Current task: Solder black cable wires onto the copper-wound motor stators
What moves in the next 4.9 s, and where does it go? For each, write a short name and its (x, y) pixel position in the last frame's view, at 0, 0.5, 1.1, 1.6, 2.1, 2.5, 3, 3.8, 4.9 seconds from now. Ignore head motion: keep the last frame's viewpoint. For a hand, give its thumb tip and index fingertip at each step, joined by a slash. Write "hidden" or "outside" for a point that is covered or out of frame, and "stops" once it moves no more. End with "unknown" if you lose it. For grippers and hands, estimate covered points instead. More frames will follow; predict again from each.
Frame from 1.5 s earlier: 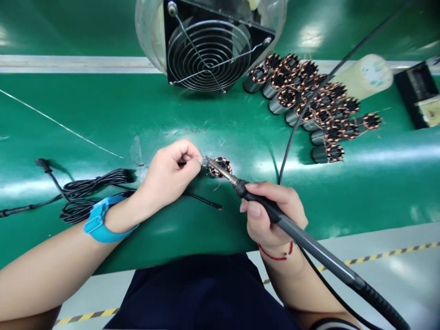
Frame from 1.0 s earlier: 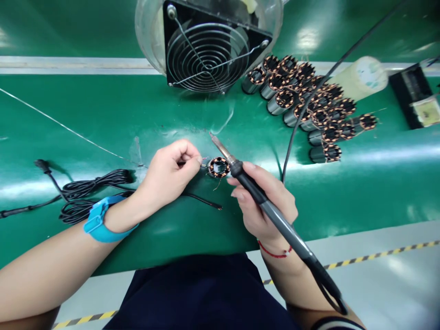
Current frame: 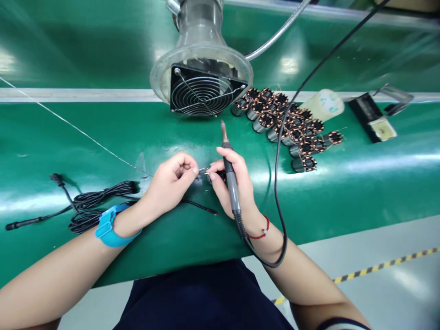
soldering iron: (231, 179) (237, 179) (235, 178) (229, 181) (268, 231) (268, 227) (259, 217) (224, 180) (234, 183)
bundled black cable: (103, 194) (104, 194) (105, 193) (107, 194) (110, 194) (112, 193) (112, 194) (108, 194) (107, 196)
left hand: (196, 169)/(195, 173) (199, 170)/(198, 173) (196, 174)/(198, 179) (195, 174)/(196, 178) (194, 176)/(195, 181) (194, 176)/(196, 180) (194, 176)/(196, 181) (195, 173)/(197, 178) (198, 175)/(202, 179)
right hand: (213, 174)/(218, 150) (212, 173)/(222, 147) (213, 175)/(220, 149) (213, 173)/(216, 147) (235, 212)/(239, 199) (235, 209)/(239, 199) (232, 202)/(238, 183) (213, 175)/(207, 154) (213, 179)/(217, 154)

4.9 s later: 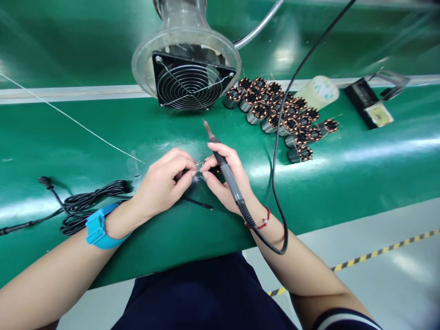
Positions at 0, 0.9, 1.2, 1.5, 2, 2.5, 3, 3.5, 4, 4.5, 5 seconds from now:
soldering iron: (228, 176) (240, 183) (258, 229) (265, 232) (266, 230) (265, 223) (243, 195) (221, 176) (218, 178) (217, 181) (240, 176)
copper-wound motor stator: (212, 171) (209, 166) (210, 166) (210, 166) (210, 166) (210, 166) (208, 167) (206, 166) (208, 172) (208, 173) (188, 159)
bundled black cable: (95, 195) (96, 194) (96, 194) (97, 194) (97, 194) (98, 194) (97, 195) (95, 195) (92, 196) (95, 195) (79, 202)
left hand: (191, 170)/(195, 174) (189, 173)/(193, 177) (189, 174)/(192, 178) (189, 174)/(193, 178) (189, 174)/(193, 179) (190, 175)/(193, 179) (191, 173)/(194, 177) (189, 172)/(193, 172) (191, 165)/(186, 173) (196, 167)/(195, 177) (173, 146)/(176, 153)
right hand: (206, 173)/(208, 147) (219, 176)/(219, 149) (230, 208)/(236, 193) (229, 213)/(234, 203) (228, 211)/(235, 198) (232, 208)/(240, 194) (216, 182)/(207, 164) (212, 172)/(201, 152) (206, 177)/(200, 152) (205, 175)/(197, 158) (228, 172)/(222, 156)

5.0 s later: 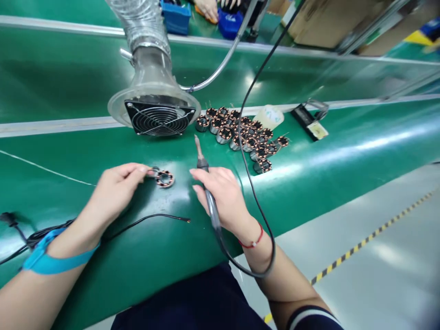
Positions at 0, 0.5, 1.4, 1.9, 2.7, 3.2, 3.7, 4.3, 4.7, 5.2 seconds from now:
soldering iron: (208, 191) (273, 171) (189, 193) (192, 191) (199, 185) (190, 193) (201, 190) (208, 198) (205, 198) (201, 200)
copper-wound motor stator: (164, 179) (148, 163) stops
copper-wound motor stator: (263, 166) (261, 168) (180, 194) (181, 194) (187, 187) (180, 194) (186, 187) (182, 189) stops
bundled black cable: (48, 234) (64, 223) stops
bundled black cable: (29, 260) (29, 260) (29, 260) (29, 260) (29, 260) (29, 260) (56, 250) (45, 255) (52, 250) (51, 251)
left hand: (149, 168)/(153, 174) (164, 183)/(166, 191) (163, 191)/(162, 197) (163, 191)/(160, 200) (174, 199)/(171, 205) (168, 193)/(170, 200) (175, 215)/(174, 217) (171, 203)/(172, 208) (168, 194)/(175, 203) (176, 204)/(176, 214)
right hand: (198, 188)/(191, 174) (265, 176)/(258, 166) (185, 202)/(168, 188) (183, 202)/(172, 187) (182, 193)/(182, 173) (179, 202)/(172, 183) (195, 194)/(182, 175) (184, 199)/(189, 173) (181, 200)/(187, 176) (180, 204)/(184, 182)

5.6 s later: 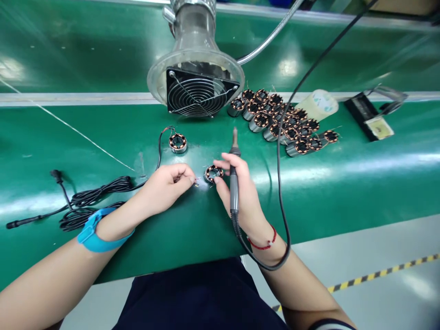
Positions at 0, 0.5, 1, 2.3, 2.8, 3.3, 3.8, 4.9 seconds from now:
soldering iron: (234, 182) (252, 214) (260, 221) (233, 194) (219, 178) (223, 180) (249, 208) (262, 232)
copper-wound motor stator: (214, 174) (208, 178) (208, 178) (207, 180) (208, 177) stops
bundled black cable: (81, 217) (90, 212) (99, 209) (93, 213) (83, 214) (82, 216) (94, 214) (107, 211)
left hand: (195, 178)/(191, 186) (191, 180)/(188, 188) (191, 180)/(189, 188) (191, 177)/(188, 186) (189, 174)/(187, 175) (193, 180)/(195, 182) stops
right hand: (218, 180)/(220, 157) (225, 200)/(229, 182) (229, 208)/(230, 197) (213, 181)/(201, 163) (204, 179)/(196, 157) (201, 179)/(201, 155) (227, 195)/(230, 173) (228, 217)/(233, 202)

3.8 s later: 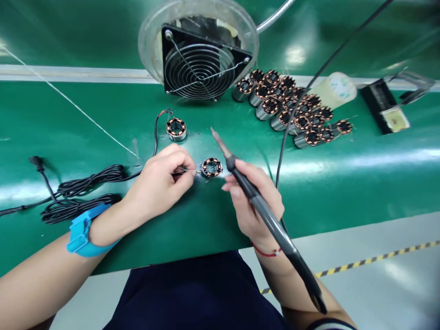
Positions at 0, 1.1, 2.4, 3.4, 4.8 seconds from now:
soldering iron: (258, 204) (271, 231) (222, 174) (233, 179) (273, 225)
bundled black cable: (70, 209) (81, 206) (66, 209) (67, 210) (80, 206)
right hand: (232, 188)/(237, 163) (232, 213)/(238, 197) (209, 172)/(201, 147) (215, 176)/(206, 149) (233, 206)/(236, 194)

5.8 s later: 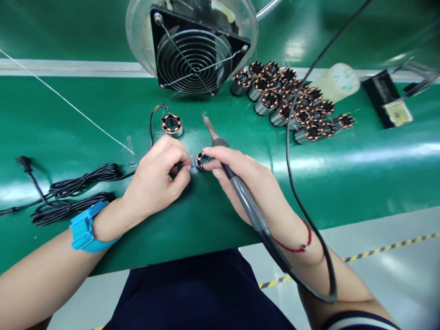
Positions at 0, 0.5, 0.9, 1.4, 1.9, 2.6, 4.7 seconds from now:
soldering iron: (241, 189) (217, 171) (213, 174) (213, 171) (215, 172) (260, 157) hidden
copper-wound motor stator: (172, 126) (172, 126) (172, 126) (172, 126) (172, 126) (171, 118) outside
copper-wound motor stator: (204, 161) (204, 162) (203, 166) (201, 167) (201, 169) (172, 139) outside
bundled black cable: (84, 180) (84, 180) (84, 180) (84, 180) (84, 180) (71, 179) hidden
bundled black cable: (63, 210) (57, 211) (46, 212) (42, 214) (42, 214) (110, 188) outside
left hand: (184, 166)/(187, 170) (186, 165)/(188, 161) (188, 163)/(183, 166) (190, 166)/(181, 171) (192, 166)/(187, 178) (180, 139)/(176, 127) (43, 47)/(55, 73)
right hand: (213, 174)/(201, 153) (207, 166)/(194, 145) (203, 172)/(192, 146) (200, 174)/(190, 146) (201, 166)/(191, 147) (237, 153)/(242, 124) unknown

